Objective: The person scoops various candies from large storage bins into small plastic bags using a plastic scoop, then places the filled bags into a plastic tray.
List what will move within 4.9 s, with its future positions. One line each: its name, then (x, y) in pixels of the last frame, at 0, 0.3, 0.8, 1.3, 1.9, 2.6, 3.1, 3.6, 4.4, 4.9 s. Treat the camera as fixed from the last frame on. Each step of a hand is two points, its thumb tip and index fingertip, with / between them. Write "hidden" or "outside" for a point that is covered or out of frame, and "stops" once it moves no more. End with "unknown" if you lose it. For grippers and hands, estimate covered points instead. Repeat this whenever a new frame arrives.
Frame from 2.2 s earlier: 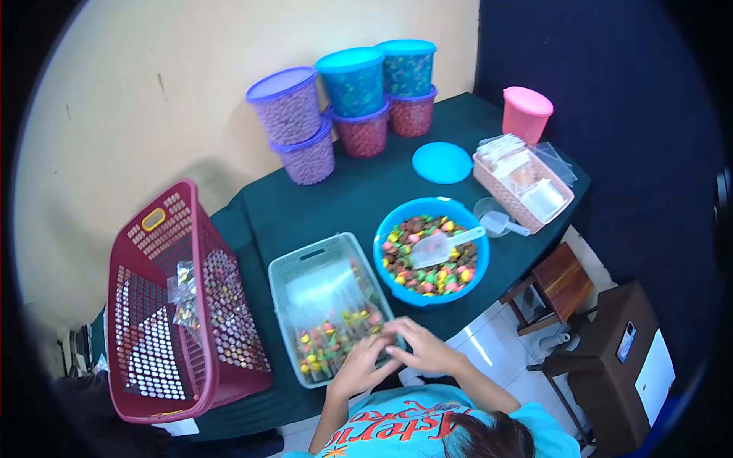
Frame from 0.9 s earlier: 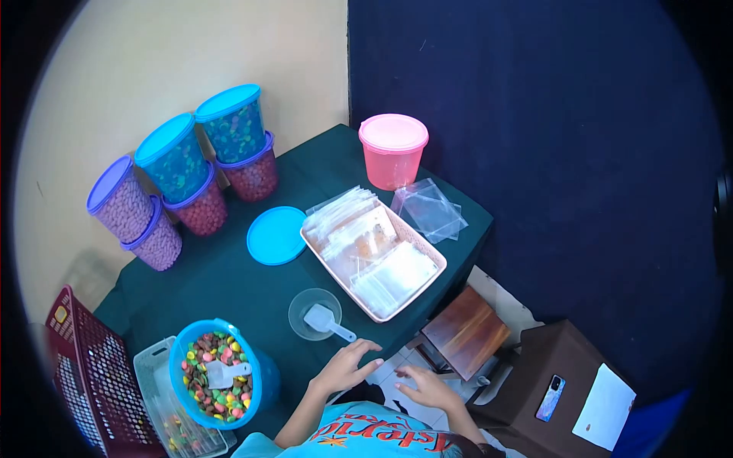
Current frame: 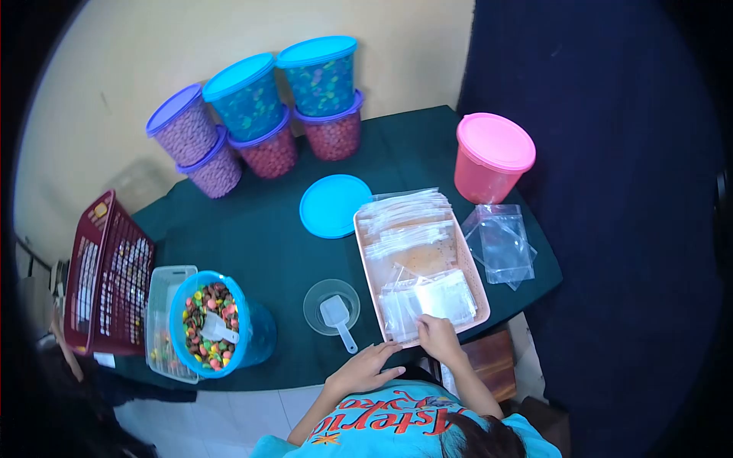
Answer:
clear plastic bag: hidden (430, 303) (326, 363) (245, 419) (178, 429) (160, 375) (156, 358) (157, 370) (162, 387) (165, 360)
left hand: (403, 372)/(401, 347) (404, 371)/(398, 348) (370, 413)/(362, 386) (261, 457)/(259, 444) outside/(190, 446) (171, 390)/(149, 353) (161, 373)/(150, 339) (167, 386)/(159, 355) (149, 375)/(158, 343) (151, 352)/(154, 349)
right hand: (415, 326)/(419, 321) (424, 326)/(425, 326) (367, 403)/(367, 401) outside/(274, 456) (202, 442)/(191, 436) (162, 374)/(163, 371) (160, 358)/(162, 345) (151, 376)/(158, 367) (172, 405)/(174, 402) (180, 372)/(178, 364)

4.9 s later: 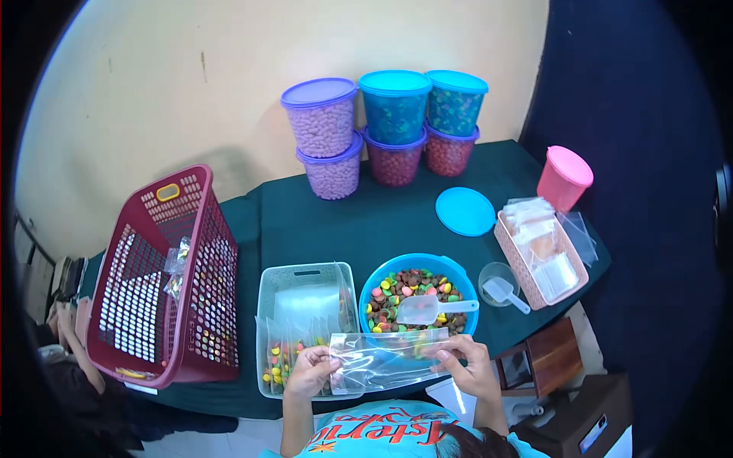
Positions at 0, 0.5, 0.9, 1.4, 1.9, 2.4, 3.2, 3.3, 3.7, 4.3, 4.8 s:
clear plastic bag: (388, 360) (404, 363) (420, 372) (403, 372) (382, 368) (355, 369) (349, 369) (351, 368) (348, 365) (371, 365) (386, 371)
large translucent plastic scoop: (428, 309) (428, 309) (428, 309) (425, 309) (427, 306) (436, 273) (441, 276) (441, 277) (441, 277) (410, 266) (399, 283)
left hand: (334, 363)/(338, 357) (387, 368)/(347, 334) (457, 376)/(418, 343) (427, 378)/(393, 349) (399, 375)/(368, 344) (363, 374)/(347, 339) (345, 385)/(349, 343) (346, 387)/(347, 342) (355, 386)/(333, 327) (390, 380)/(353, 328) (405, 391)/(358, 340)
right hand: (440, 356)/(433, 349) (442, 350)/(436, 344) (445, 364)/(437, 359) (446, 319)/(445, 291) (442, 319)/(441, 289) (448, 284)/(436, 266) (453, 290)/(440, 271) (454, 292)/(442, 273) (454, 285)/(445, 271) (426, 271)/(418, 267) (419, 285)/(402, 270)

